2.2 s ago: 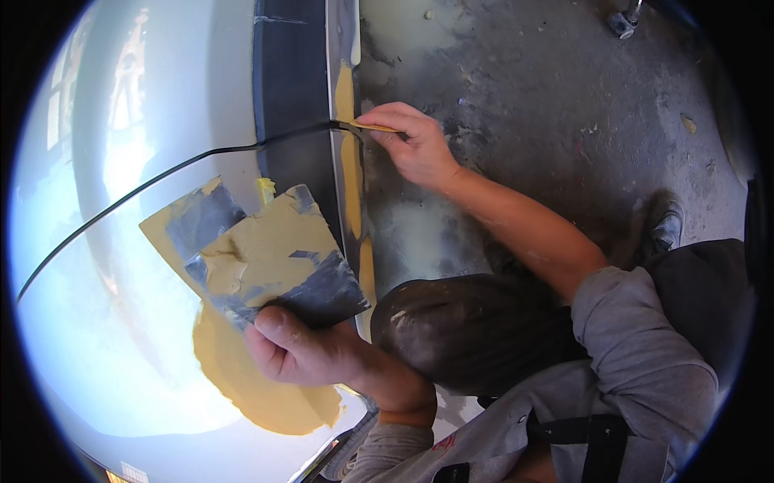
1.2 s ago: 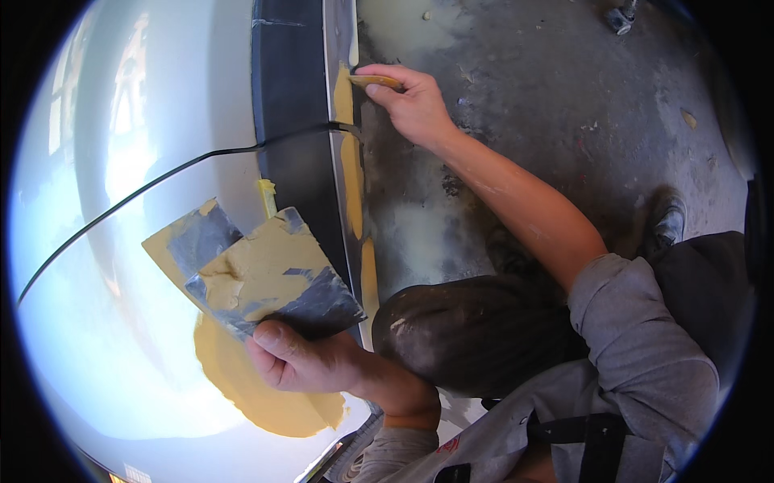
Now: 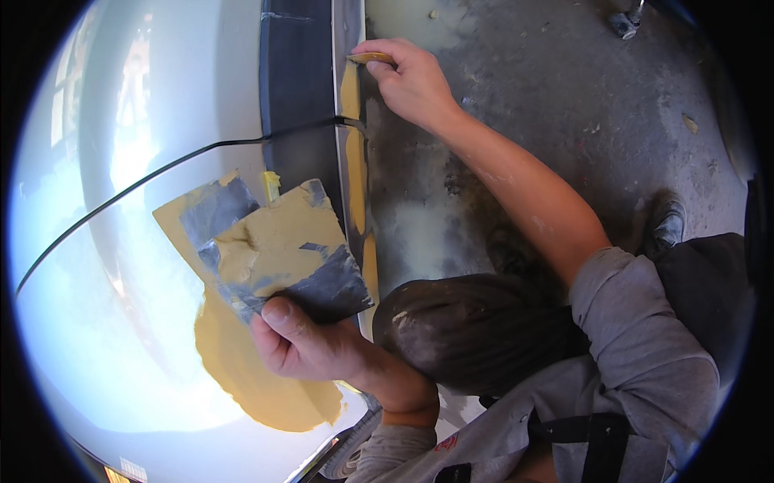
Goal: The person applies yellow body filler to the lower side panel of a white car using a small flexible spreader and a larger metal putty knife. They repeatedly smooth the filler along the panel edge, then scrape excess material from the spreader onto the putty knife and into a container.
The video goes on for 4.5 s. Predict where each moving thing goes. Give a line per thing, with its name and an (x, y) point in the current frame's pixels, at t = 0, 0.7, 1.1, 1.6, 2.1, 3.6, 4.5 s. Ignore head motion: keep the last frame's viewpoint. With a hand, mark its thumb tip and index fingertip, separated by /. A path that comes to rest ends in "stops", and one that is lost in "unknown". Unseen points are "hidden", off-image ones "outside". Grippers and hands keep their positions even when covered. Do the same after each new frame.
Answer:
small yellow flexible spreader: (370, 58) (383, 70) (355, 120) (377, 74) (385, 77) outside outside
pair of filler-covered metal putty knives: (265, 249) (260, 255) (265, 252) (266, 252) (270, 242) (286, 219) (302, 206)
left hand: (257, 302)/(291, 307) (256, 321)/(265, 291) (261, 313)/(292, 313) (263, 319)/(272, 288) (262, 308)/(274, 282) (278, 275)/(304, 271) (297, 255)/(320, 254)
right hand: (379, 66)/(364, 54) (391, 76)/(373, 64) (378, 122)/(350, 112) (372, 81)/(359, 69) (381, 80)/(369, 67) (387, 8)/outside (379, 2)/outside

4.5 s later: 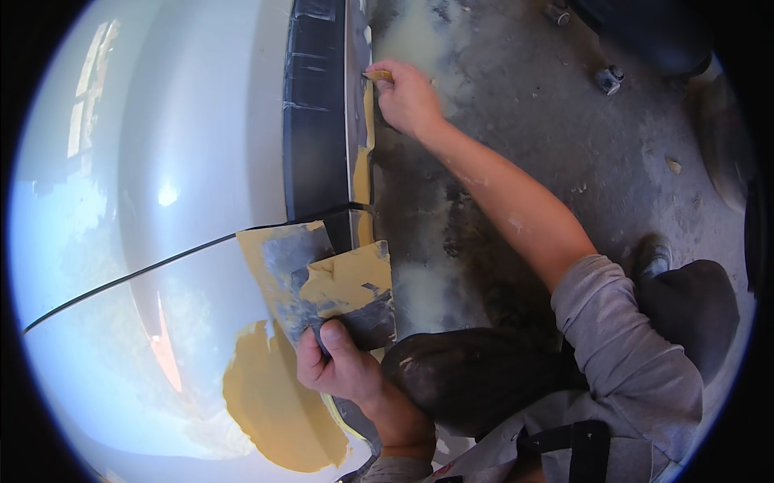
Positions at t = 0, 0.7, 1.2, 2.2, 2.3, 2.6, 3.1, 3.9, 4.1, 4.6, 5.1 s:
small yellow flexible spreader: (379, 75) (418, 149) (441, 208) (430, 78) (426, 75) (384, 29) (375, 92) (364, 119) (381, 151) (402, 131) (421, 113)
pair of filler-covered metal putty knives: (323, 284) (319, 257) (347, 252) (308, 265) (309, 265) (320, 265) (333, 250) (337, 262) (325, 255) (418, 151) (331, 148)
left hand: (320, 324)/(337, 323) (324, 283)/(340, 294) (342, 286)/(351, 283) (315, 298)/(327, 295) (317, 298)/(328, 296) (325, 297)/(335, 295) (342, 287)/(351, 290) (343, 302)/(350, 304) (331, 296)/(342, 298) (456, 200)/(433, 194) (345, 174)/(348, 186)
right hand: (385, 82)/(374, 73) (414, 141)/(405, 123) (444, 212)/(414, 199) (420, 72)/(411, 63) (414, 63)/(407, 57) (385, 35)/(379, 28) (382, 101)/(370, 91) (377, 121)/(364, 112) (389, 156)/(379, 145) (447, 107)/(437, 100) (427, 94)/(424, 91)

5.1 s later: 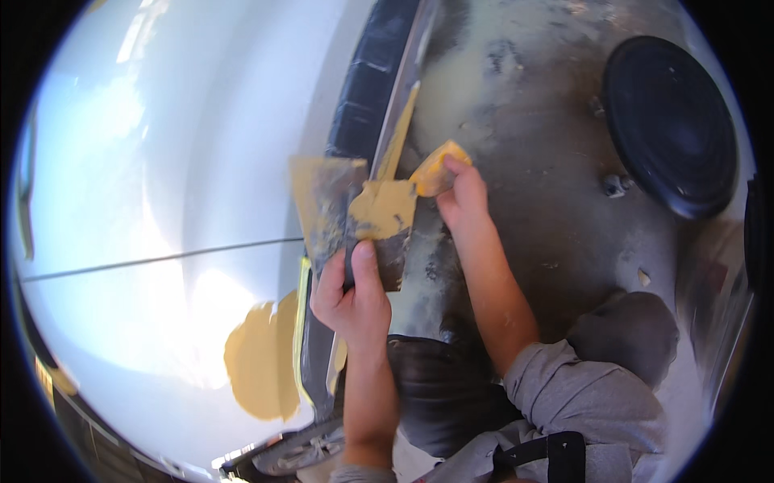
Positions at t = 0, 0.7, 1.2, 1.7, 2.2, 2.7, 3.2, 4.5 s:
small yellow flexible spreader: (438, 168) (496, 143) (467, 106) (420, 89) (427, 104) (392, 151) (432, 110) (432, 84)
pair of filler-covered metal putty knives: (354, 217) (417, 140) (313, 179) (320, 180) (316, 172) (312, 182) (315, 179) (320, 182)
left hand: (358, 242)/(358, 244) (428, 178)/(418, 179) (312, 206)/(318, 204) (317, 207)/(325, 211) (308, 201)/(319, 206) (309, 217)/(316, 216) (313, 207)/(320, 213) (308, 212)/(311, 209)
right hand: (447, 156)/(447, 148) (512, 152)/(494, 137) (462, 110)/(455, 96) (428, 98)/(417, 83) (435, 113)/(424, 102) (409, 165)/(396, 144) (439, 117)/(430, 104) (430, 90)/(423, 78)

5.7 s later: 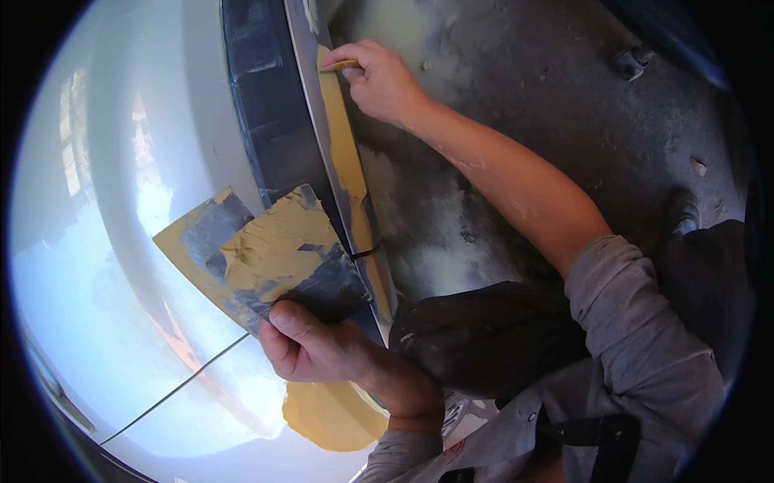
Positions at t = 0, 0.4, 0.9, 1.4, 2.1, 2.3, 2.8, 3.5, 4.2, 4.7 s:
small yellow flexible spreader: (339, 65) (373, 184) (385, 154) (392, 179) (376, 194) (377, 194) (366, 211) (401, 168) (437, 115) (379, 146)
pair of filler-covered metal putty knives: (266, 257) (265, 255) (265, 254) (262, 254) (265, 256) (266, 253) (266, 255) (257, 254) (262, 227) (251, 274)
left hand: (266, 311)/(284, 298) (257, 316)/(290, 306) (254, 313)/(280, 298) (250, 314)/(275, 300) (259, 310)/(285, 301) (257, 311)/(281, 298) (255, 316)/(282, 302) (259, 306)/(265, 294) (280, 271)/(298, 272) (248, 330)/(275, 313)
right hand: (350, 69)/(329, 63) (397, 187)/(365, 176) (386, 163)/(374, 150) (393, 187)/(382, 172) (387, 199)/(376, 183) (395, 201)/(382, 185) (385, 219)/(362, 203) (405, 179)/(397, 164) (434, 123)/(428, 107) (394, 150)/(370, 139)

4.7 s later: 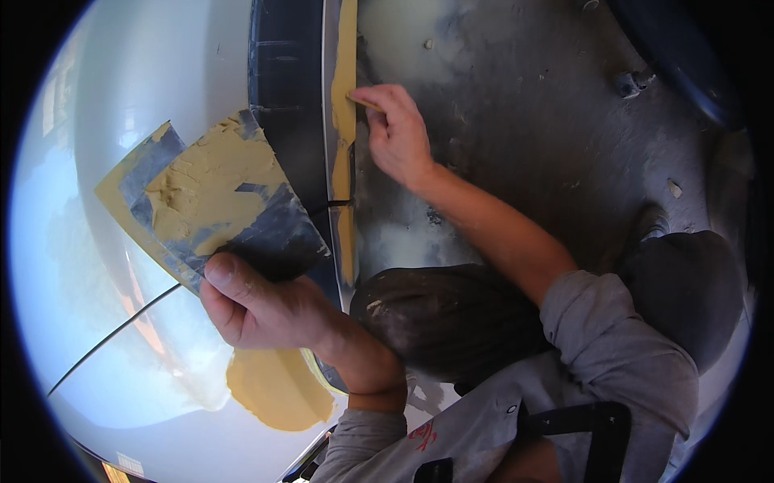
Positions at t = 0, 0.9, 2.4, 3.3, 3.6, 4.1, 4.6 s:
small yellow flexible spreader: (365, 103) (362, 146) (457, 47) outside (395, 29) (344, 43) (344, 32)
pair of filler-covered metal putty knives: (213, 200) (212, 205) (119, 41) outside (190, 162) (201, 184) (210, 161)
right hand: (379, 110)/(358, 94) (357, 153)/(350, 132) (463, 34)/(462, 32) outside (393, 25)/(383, 16) (345, 46)/(332, 36) (345, 36)/(333, 25)

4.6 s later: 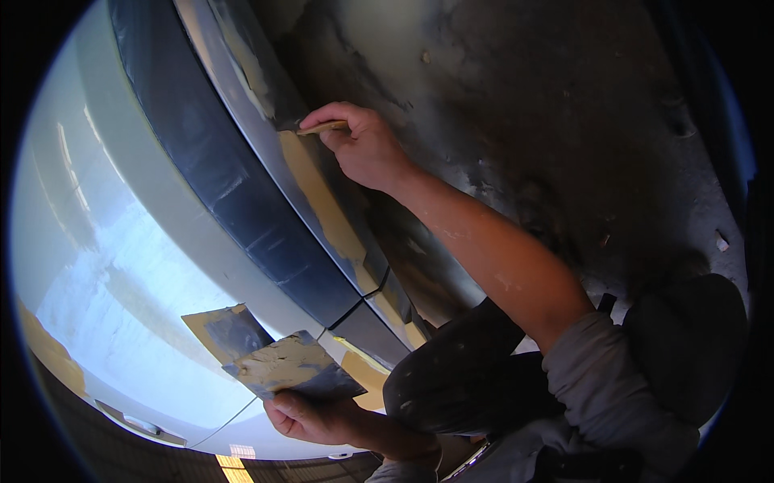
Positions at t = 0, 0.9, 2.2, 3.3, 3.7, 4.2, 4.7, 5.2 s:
small yellow flexible spreader: (322, 128) (324, 127) (396, 112) (310, 89) (328, 77) (331, 83) (326, 80) (315, 81)
pair of filler-covered metal putty knives: (272, 356) (279, 365) (316, 384) (223, 295) (226, 293) (226, 292) (222, 298) (230, 294)
left hand: (268, 403)/(272, 376) (278, 413)/(277, 390) (326, 436)/(332, 407) (225, 347)/(238, 318) (226, 348)/(240, 317) (228, 353)/(236, 316) (222, 360)/(239, 321) (231, 355)/(232, 315)
right hand: (326, 131)/(306, 127) (328, 135)/(311, 132) (385, 118)/(371, 102) (316, 99)/(295, 102) (332, 85)/(309, 84) (332, 94)/(310, 96) (328, 96)/(307, 96) (317, 92)/(296, 95)

